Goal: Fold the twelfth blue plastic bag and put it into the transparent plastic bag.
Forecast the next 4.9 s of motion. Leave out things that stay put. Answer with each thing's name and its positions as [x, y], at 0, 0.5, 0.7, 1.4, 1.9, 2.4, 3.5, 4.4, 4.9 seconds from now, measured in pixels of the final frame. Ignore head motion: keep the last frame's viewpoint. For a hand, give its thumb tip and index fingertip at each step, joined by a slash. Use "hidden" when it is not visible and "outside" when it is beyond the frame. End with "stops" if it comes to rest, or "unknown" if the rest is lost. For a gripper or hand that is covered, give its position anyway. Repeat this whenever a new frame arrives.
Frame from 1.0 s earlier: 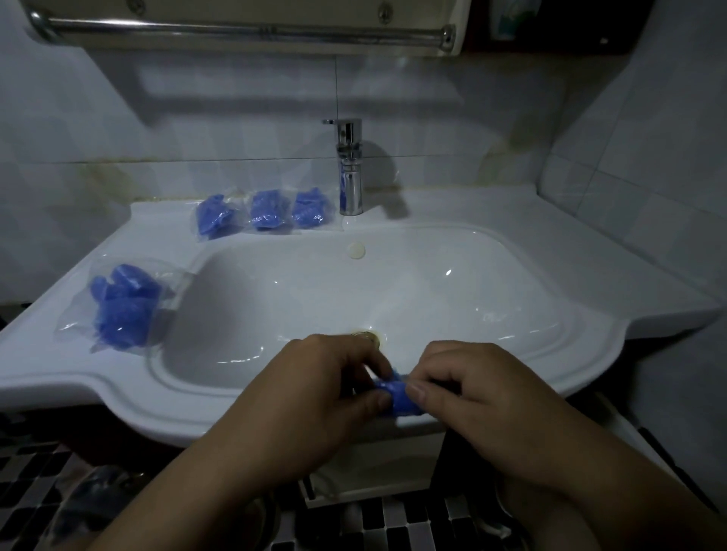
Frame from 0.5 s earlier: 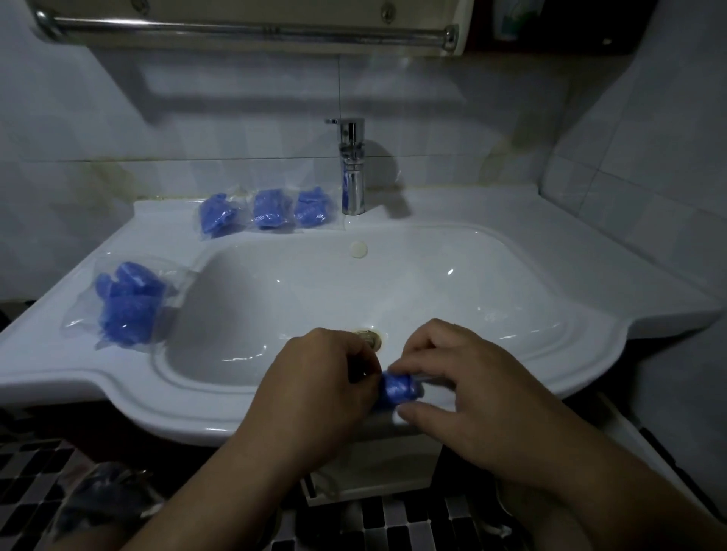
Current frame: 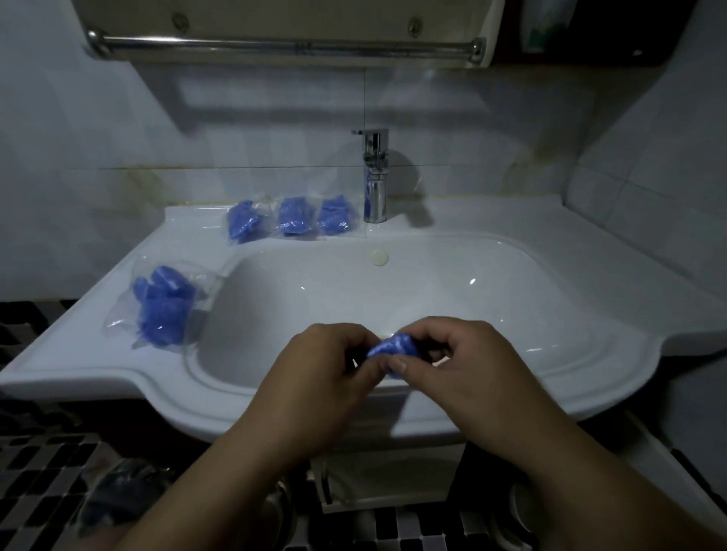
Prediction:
folded blue plastic bag: [393, 348] [347, 345] [356, 342] [438, 289] [434, 313] [387, 358] hidden hidden hidden
large transparent zip bag with blue contents: [162, 304] [162, 304] [172, 289] [359, 328] [361, 336] [362, 367] [392, 368] [427, 405] [427, 412]
left hand: [396, 352]/[390, 366] [182, 272]/[108, 255] [211, 307]/[150, 300] [352, 390]/[359, 297] [352, 387]/[363, 300] [386, 408]/[399, 339] [397, 314]/[408, 334] [421, 358]/[437, 344] [401, 327]/[406, 327]
right hand: [388, 357]/[386, 346] [355, 339]/[349, 346] [362, 341]/[354, 341] [444, 304]/[447, 286] [457, 312]/[438, 302] [404, 356]/[383, 341] [405, 335]/[400, 343] [433, 326]/[454, 315] [433, 331]/[431, 292]

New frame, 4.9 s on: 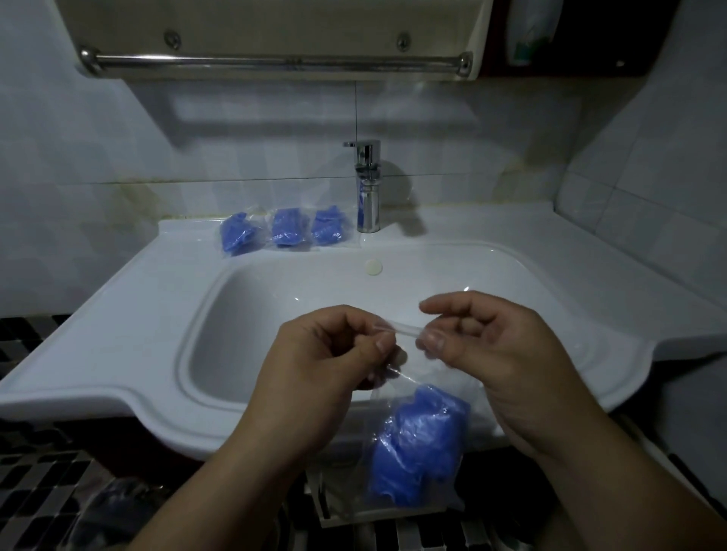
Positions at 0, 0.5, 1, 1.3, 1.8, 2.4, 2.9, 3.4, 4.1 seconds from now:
large transparent zip bag with blue contents: [418, 426] [413, 431] [402, 459] [400, 460] [399, 472] [399, 446] [385, 413] [378, 384] [308, 330]
left hand: [392, 340]/[396, 339] [379, 331]/[387, 341] [388, 348]/[395, 359] [386, 349]/[391, 361] [401, 352]/[408, 364] [382, 336]/[390, 348] [349, 314]/[358, 327] [326, 298]/[341, 311] [305, 336]/[304, 330]
right hand: [423, 343]/[421, 304] [415, 346]/[420, 318] [405, 358]/[403, 330] [407, 361]/[402, 326] [407, 363]/[392, 321] [416, 355]/[409, 316] [445, 338]/[439, 317] [432, 322]/[435, 300] [345, 343]/[347, 313]

